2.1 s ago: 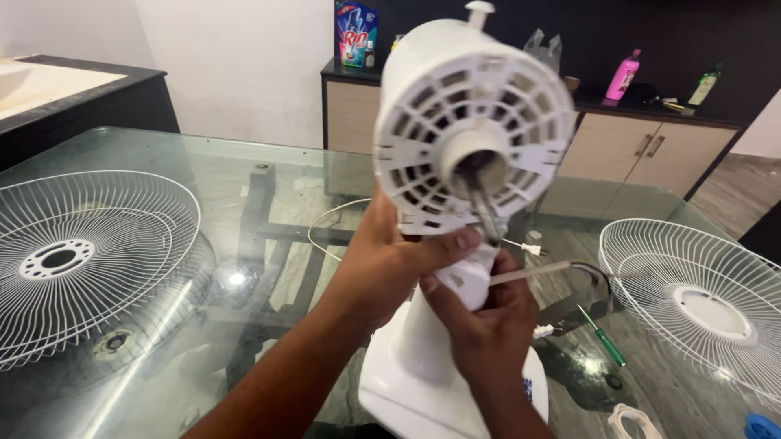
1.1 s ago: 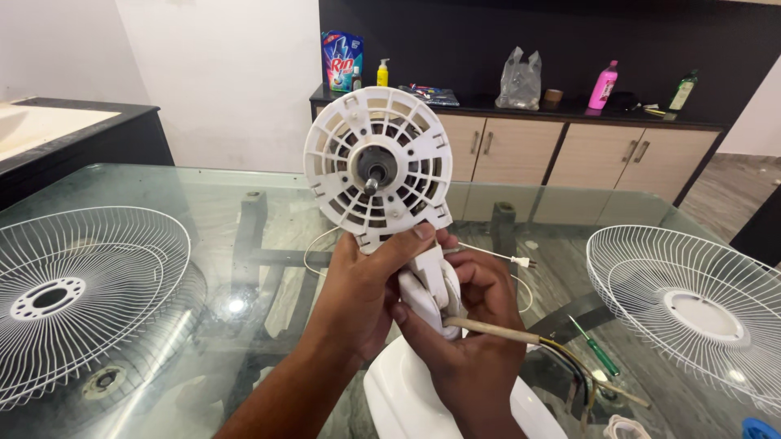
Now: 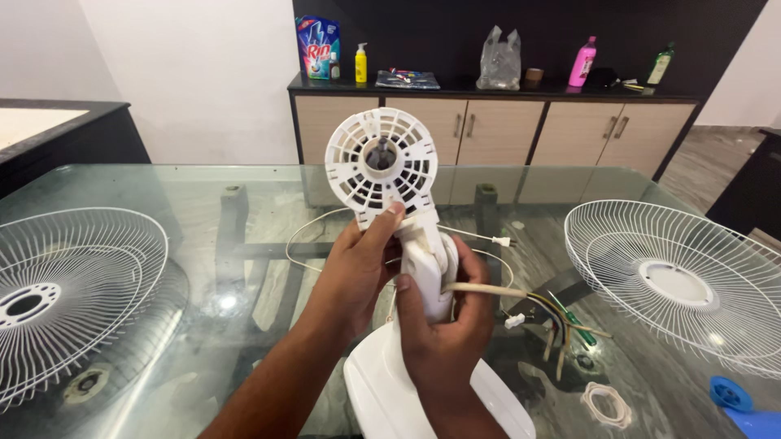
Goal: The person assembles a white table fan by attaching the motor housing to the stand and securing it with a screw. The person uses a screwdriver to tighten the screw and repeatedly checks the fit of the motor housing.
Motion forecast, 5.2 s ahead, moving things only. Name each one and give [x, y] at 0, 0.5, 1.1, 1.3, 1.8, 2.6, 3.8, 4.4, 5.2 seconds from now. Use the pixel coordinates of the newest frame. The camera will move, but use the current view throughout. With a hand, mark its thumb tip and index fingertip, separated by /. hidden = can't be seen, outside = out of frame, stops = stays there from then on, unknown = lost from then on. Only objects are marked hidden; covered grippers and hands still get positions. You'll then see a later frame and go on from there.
white fan motor housing: [382, 163] [371, 158] [377, 162] [377, 156] [368, 159] [339, 171] [330, 158] [325, 153] [285, 157]
white fan stand with blue buttons: [400, 360] [402, 356] [409, 393] [404, 359] [400, 345] [386, 365] [386, 360] [394, 367] [423, 357]
left hand: [393, 205]/[416, 211] [379, 220]/[398, 227] [413, 255]/[374, 227] [399, 231]/[390, 225] [387, 181]/[419, 201] [376, 214]/[386, 226] [388, 227]/[392, 219] [383, 223]/[385, 217] [343, 234]/[355, 240]
right hand: [402, 277]/[452, 238] [451, 286]/[440, 244] [450, 279]/[439, 250] [451, 279]/[442, 250] [431, 284]/[434, 258] [408, 309]/[414, 275] [407, 306]/[421, 274] [380, 313]/[417, 272] [405, 378]/[398, 319]

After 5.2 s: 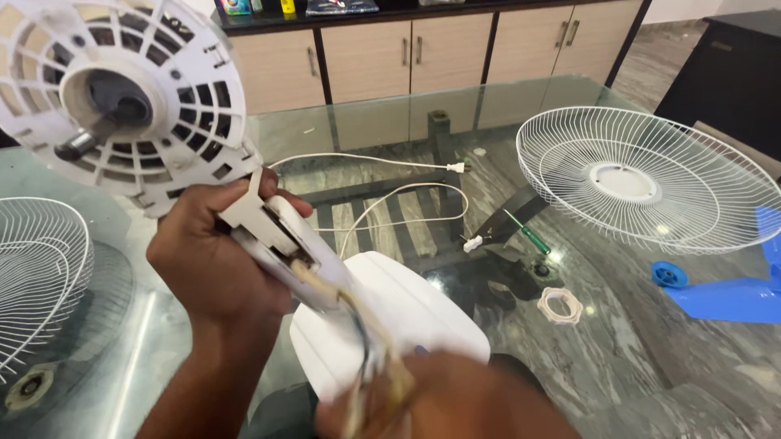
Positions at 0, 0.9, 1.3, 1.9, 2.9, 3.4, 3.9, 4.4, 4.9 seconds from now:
white fan motor housing: [122, 98] [159, 149] [73, 146] [41, 192] [91, 205] [99, 209] [48, 183] [41, 189] [4, 191]
white fan stand with blue buttons: [360, 317] [300, 338] [258, 285] [240, 289] [305, 295] [314, 284] [316, 300] [293, 309] [282, 333]
screw with white knob: [472, 244] [472, 244] [472, 245] [472, 246] [402, 269] [421, 250] [339, 158] [69, 258] [98, 281]
left hand: [238, 191]/[255, 196] [91, 280]/[123, 223] [50, 258]/[40, 264] [29, 275]/[16, 268] [106, 263]/[131, 236] [118, 257]/[143, 233] [84, 252]/[123, 217] [84, 268]/[124, 229] [65, 270]/[107, 224]
right hand: [336, 346]/[317, 281] outside [488, 180]/[457, 199] [464, 256]/[459, 242] [410, 276]/[397, 265] [423, 259]/[413, 241] [349, 187]/[348, 155] [109, 263]/[92, 247] [133, 292]/[122, 265]

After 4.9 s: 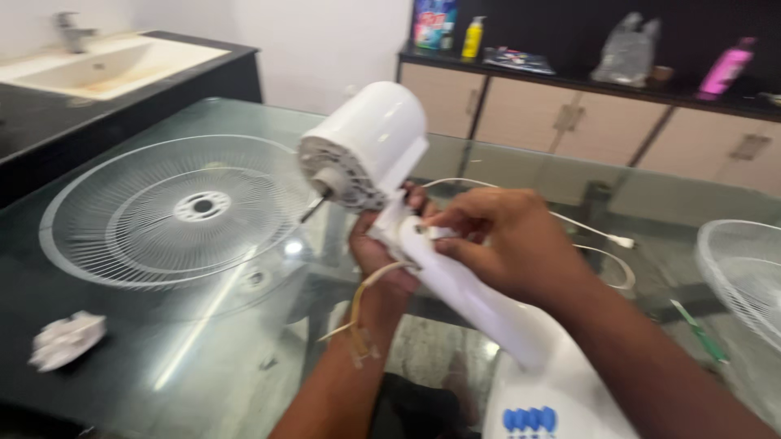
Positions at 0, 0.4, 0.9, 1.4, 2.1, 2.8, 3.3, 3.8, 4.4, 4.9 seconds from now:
white fan motor housing: [365, 145] [343, 154] [351, 156] [377, 162] [364, 169] stops
white fan stand with blue buttons: [519, 329] [497, 328] [503, 329] [529, 403] [507, 408] [518, 414] [511, 408] [477, 329] [478, 333] [484, 328]
screw with white knob: [437, 232] [418, 228] [417, 226] hidden hidden hidden hidden hidden hidden hidden
left hand: [373, 213]/[407, 190] [360, 217]/[390, 192] [361, 211]/[393, 195] [377, 209]/[408, 196] [363, 214]/[392, 195] [363, 213]/[392, 195] [361, 214]/[393, 192] [359, 216]/[392, 190] [356, 210]/[387, 191] [361, 214]/[393, 198]
right hand: [438, 249]/[432, 225] [413, 245]/[424, 225] [418, 238]/[456, 242] [418, 263]/[425, 238] [410, 253]/[415, 205] [401, 227]/[415, 236] [416, 242]/[417, 220] [412, 235]/[410, 217] [401, 242]/[408, 211] [415, 215]/[420, 229]

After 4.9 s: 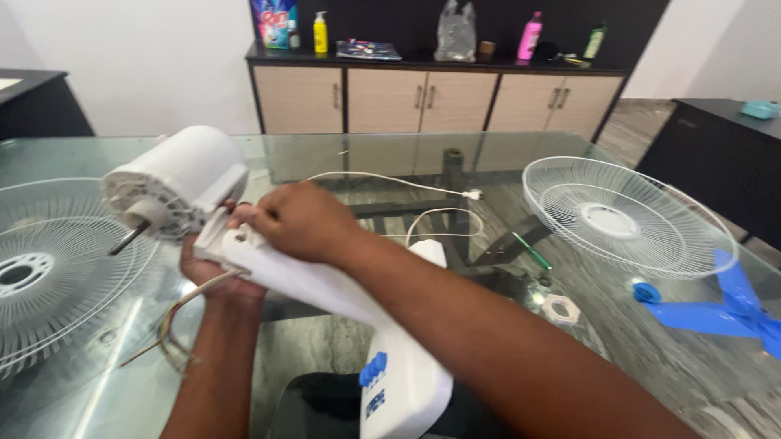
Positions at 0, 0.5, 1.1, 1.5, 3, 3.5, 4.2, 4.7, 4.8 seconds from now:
white fan motor housing: [177, 182] [181, 184] [193, 165] [217, 164] [239, 158] [244, 152] [246, 150] [232, 120] [248, 114]
white fan stand with blue buttons: [354, 305] [356, 297] [355, 296] [354, 300] [361, 312] [362, 318] [360, 324] [348, 332] [356, 323]
screw with white knob: hidden [256, 234] [255, 230] [255, 226] hidden [286, 227] [294, 229] [323, 236] [337, 231]
left hand: [197, 231]/[228, 206] [202, 231]/[232, 202] [207, 215]/[243, 194] [207, 205]/[252, 191] [211, 195]/[266, 191] [213, 198]/[280, 191] [223, 197]/[291, 190] [246, 191]/[295, 192] [265, 189]/[306, 191]
right hand: [242, 218]/[259, 230] [275, 252]/[232, 225] [242, 219]/[266, 230] [261, 250]/[237, 220] [263, 222]/[297, 236] [296, 240]/[272, 211] [279, 237]/[303, 235] [299, 263]/[327, 212] [312, 278]/[334, 203]

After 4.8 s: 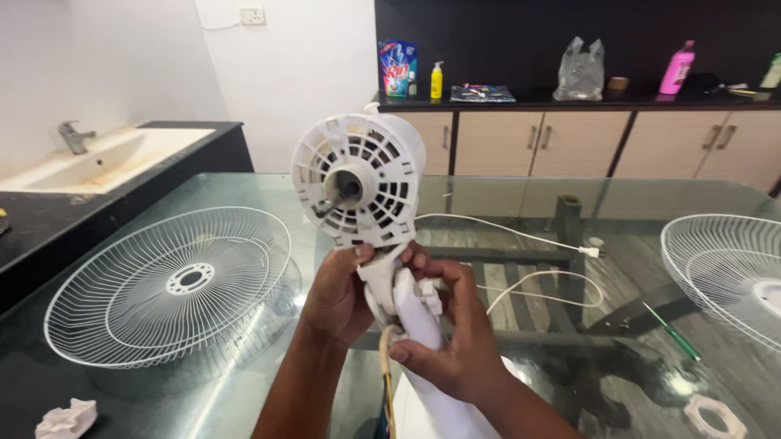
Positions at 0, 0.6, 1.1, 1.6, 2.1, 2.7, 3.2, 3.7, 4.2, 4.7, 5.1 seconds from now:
white fan motor housing: [359, 177] [470, 158] [489, 158] [481, 157] [475, 158] [472, 155] [476, 152] [482, 143] [476, 135] stops
white fan stand with blue buttons: [439, 402] [461, 362] [463, 361] [457, 358] [454, 355] [460, 350] [461, 346] [465, 352] [465, 350] [466, 353] [470, 354]
screw with white knob: [430, 295] [481, 276] [492, 275] [494, 269] [489, 268] [493, 272] [491, 264] [498, 271] [498, 264] [498, 271] [497, 272]
left hand: [365, 247]/[403, 251] [478, 219]/[478, 223] [495, 229]/[493, 224] [486, 228]/[488, 219] [478, 227]/[483, 215] [474, 226]/[475, 217] [478, 227]/[480, 217] [486, 236]/[490, 223] [485, 243]/[484, 227] stops
right hand: [399, 343]/[429, 264] [440, 309]/[467, 250] [458, 298]/[472, 249] [486, 279]/[489, 260] [490, 274]/[488, 261] [501, 277]/[499, 266] [495, 277]/[485, 276] [502, 285]/[497, 262] [496, 278]/[492, 259] [498, 294]/[501, 256] [502, 278]/[501, 275]

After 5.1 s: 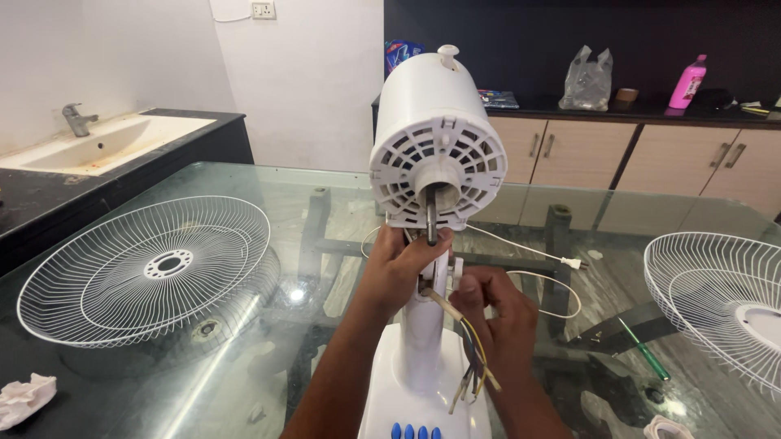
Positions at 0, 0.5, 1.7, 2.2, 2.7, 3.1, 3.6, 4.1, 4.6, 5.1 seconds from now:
screw with white knob: [456, 273] [456, 271] [451, 275] [452, 277] [451, 273] [454, 271] [450, 276] [450, 276] [449, 277] [454, 253]
left hand: [442, 237]/[441, 229] [442, 236]/[444, 236] [437, 233]/[435, 230] [436, 233]/[434, 229] [437, 231]/[433, 221] [442, 232]/[440, 225] [440, 229]/[438, 220] [437, 229]/[436, 222] [428, 231]/[432, 236] [424, 242]/[429, 243]
right hand: [460, 279]/[462, 277] [447, 283]/[451, 271] [462, 285]/[464, 265] [451, 282]/[450, 267] [447, 294]/[457, 256] [449, 272]/[448, 279] [453, 291]/[450, 260] [456, 282]/[452, 258] [446, 278]/[449, 257] [451, 257]/[458, 266]

